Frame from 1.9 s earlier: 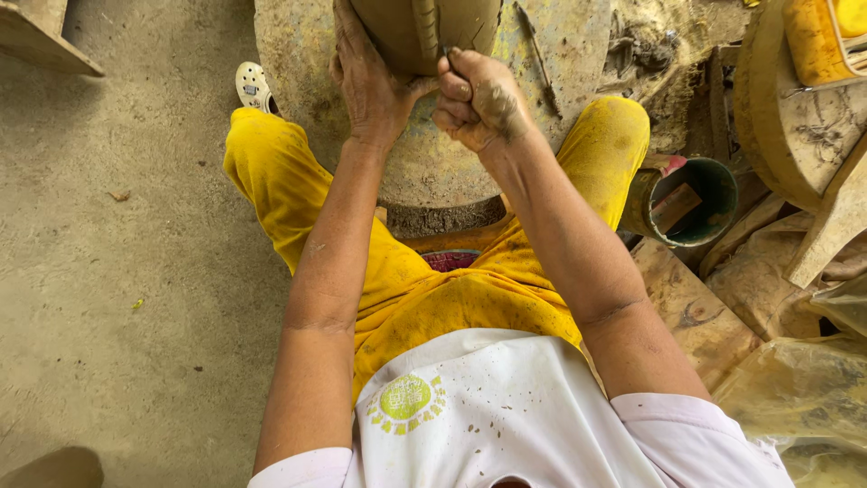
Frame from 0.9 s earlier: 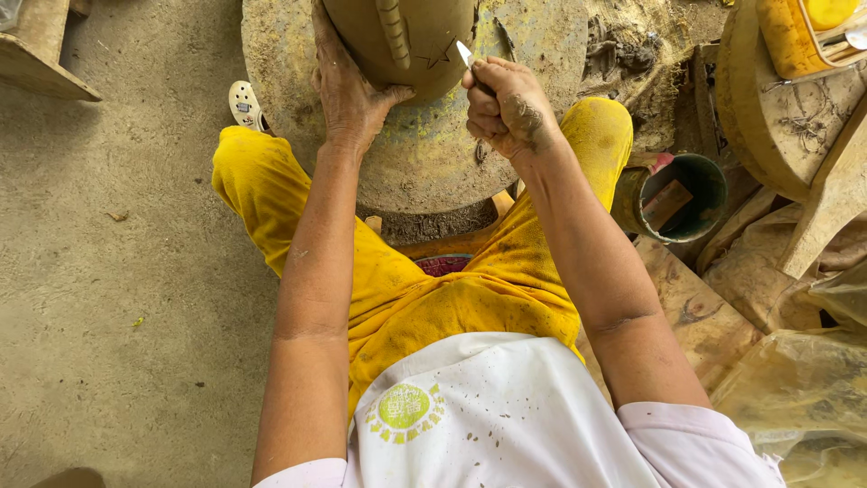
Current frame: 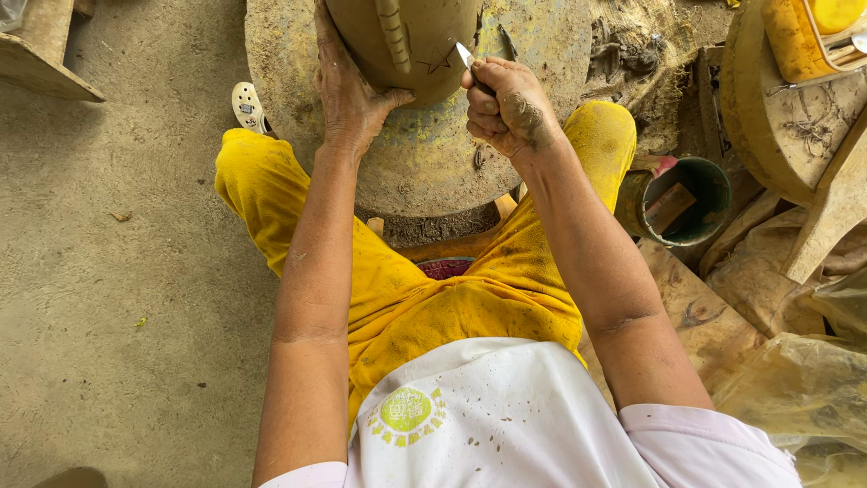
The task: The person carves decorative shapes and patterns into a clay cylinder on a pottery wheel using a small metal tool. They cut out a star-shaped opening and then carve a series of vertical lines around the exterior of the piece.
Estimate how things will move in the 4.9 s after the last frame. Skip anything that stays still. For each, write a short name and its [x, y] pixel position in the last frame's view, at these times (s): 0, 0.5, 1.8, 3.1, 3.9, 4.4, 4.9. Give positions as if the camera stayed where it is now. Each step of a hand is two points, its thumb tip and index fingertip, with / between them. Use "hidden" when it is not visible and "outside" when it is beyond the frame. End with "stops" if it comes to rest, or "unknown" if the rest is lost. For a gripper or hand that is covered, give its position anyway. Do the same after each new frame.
small metal carving knife: [469, 60] [463, 53] [445, 58] [462, 64] [447, 54] [446, 54] [447, 46]
right hand: [480, 59]/[471, 80] [471, 51]/[466, 71] [452, 58]/[445, 79] [468, 75]/[478, 92] [454, 69]/[463, 78] [457, 68]/[462, 76] [464, 66]/[467, 49]

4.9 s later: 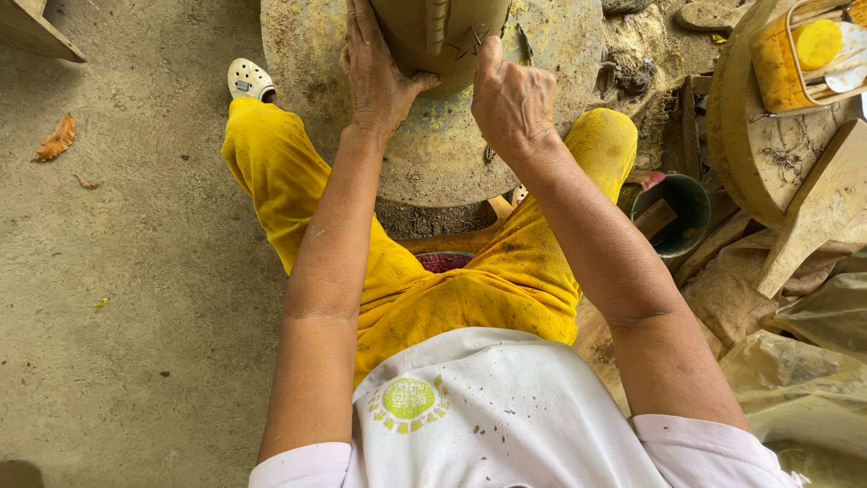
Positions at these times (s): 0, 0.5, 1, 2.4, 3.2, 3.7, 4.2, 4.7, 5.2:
right hand: [493, 62]/[497, 47] [497, 53]/[494, 51] [495, 59]/[495, 64] [500, 62]/[501, 69] [488, 51]/[488, 74] [488, 48]/[488, 71] [485, 44]/[490, 68] [481, 38]/[489, 60] [479, 36]/[480, 52]

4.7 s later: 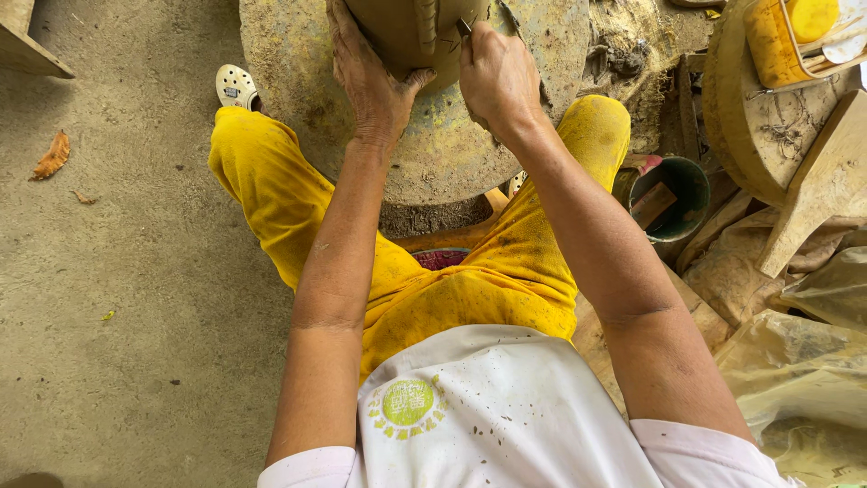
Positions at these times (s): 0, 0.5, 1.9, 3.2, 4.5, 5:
small metal carving knife: [465, 28] [455, 31] [465, 50] [452, 45] [456, 36] [464, 35]
left hand: [433, 72]/[340, 8] [435, 68]/[341, 4] [432, 73]/[336, 1] [433, 76]/[335, 0] [426, 73]/outside [431, 74]/outside
right hand: [468, 36]/[478, 57] [467, 33]/[468, 49] [472, 51]/[469, 75] [455, 45]/[449, 68] [468, 49]/[467, 68] [470, 46]/[477, 70]

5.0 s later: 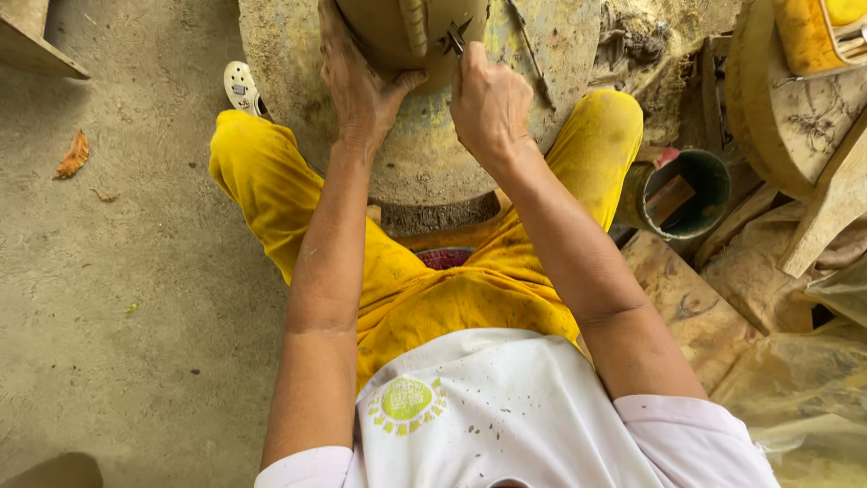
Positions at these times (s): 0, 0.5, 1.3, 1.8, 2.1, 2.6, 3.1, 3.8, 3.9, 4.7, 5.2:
small metal carving knife: [458, 43] [455, 40] [488, 114] [509, 137] [497, 150] [506, 138] [500, 42] outside outside stops
clay cylinder: [412, 35] [411, 36] [419, 43] [426, 50] [426, 50] [426, 50] [419, 30] [414, 21] stops
round pottery wheel: [420, 99] [420, 99] [420, 99] [434, 113] [437, 109] [430, 103] stops
left hand: [426, 83]/[327, 8] [426, 85]/[331, 6] [415, 83]/[328, 8] [389, 128]/[371, 111] [426, 156]/[408, 156] [445, 191]/[407, 116] [429, 118]/[334, 53] [435, 117]/[352, 67] stops
right hand: [464, 54]/[472, 78] [458, 40]/[456, 62] [493, 119]/[497, 135] [513, 148]/[515, 162] [501, 162]/[509, 175] [509, 149]/[520, 161] [506, 58]/[514, 79] [497, 21]/[501, 32] [493, 16]/[500, 34] [485, 12]/[496, 25] [484, 11]/[494, 21]

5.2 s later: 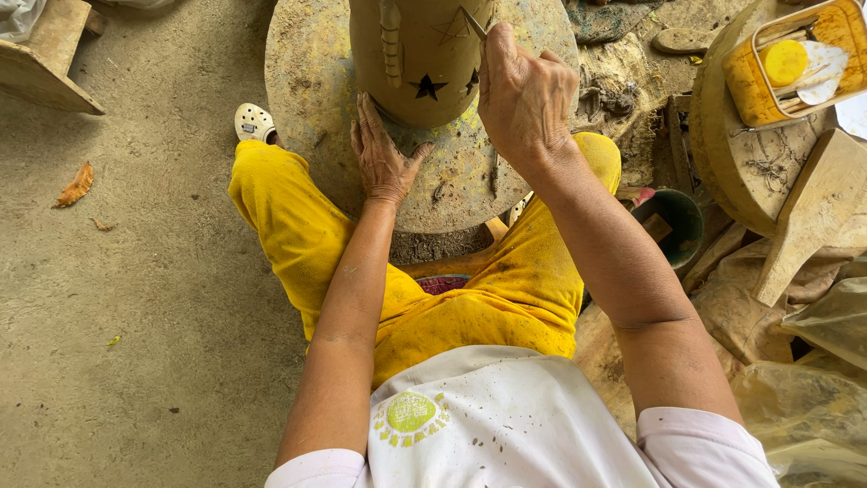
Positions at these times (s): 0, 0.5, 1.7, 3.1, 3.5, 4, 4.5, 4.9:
left hand: [438, 143]/[365, 96] [435, 145]/[366, 93] [409, 115]/[351, 47] [427, 121]/[349, 47] stops
right hand: [487, 42]/[494, 52] [504, 49]/[503, 50] [502, 33]/outside [506, 32]/[491, 60] [507, 31]/[492, 59] [498, 24]/[490, 52] [487, 26]/[481, 48] [481, 25]/[472, 48]

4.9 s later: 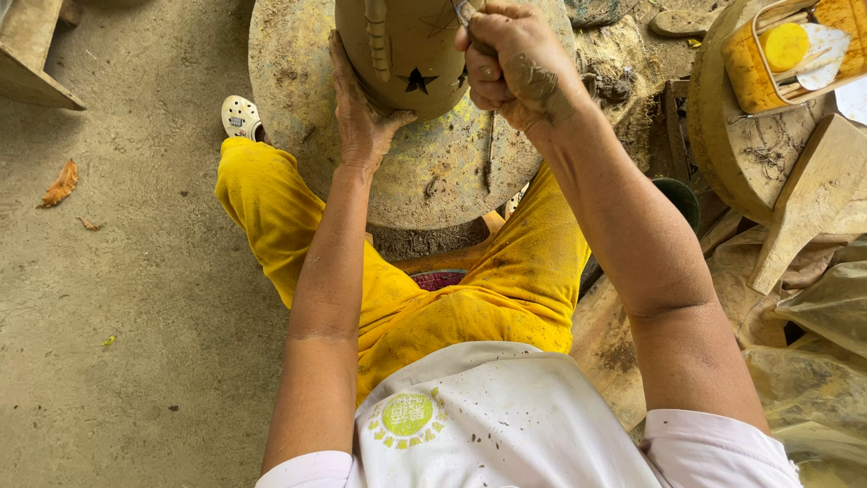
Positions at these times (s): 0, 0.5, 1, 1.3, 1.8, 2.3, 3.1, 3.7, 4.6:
small metal carving knife: [465, 12] [487, 25] [482, 17] [480, 16] [478, 15] [464, 14] [471, 38] [468, 34] [467, 24]
right hand: [473, 18]/[464, 43] [496, 32]/[488, 57] [493, 25]/[484, 51] [493, 25]/[487, 51] [486, 15]/[476, 33] [470, 22]/[463, 48] [483, 47]/[494, 67] [477, 51]/[488, 60] [481, 44]/[488, 20]

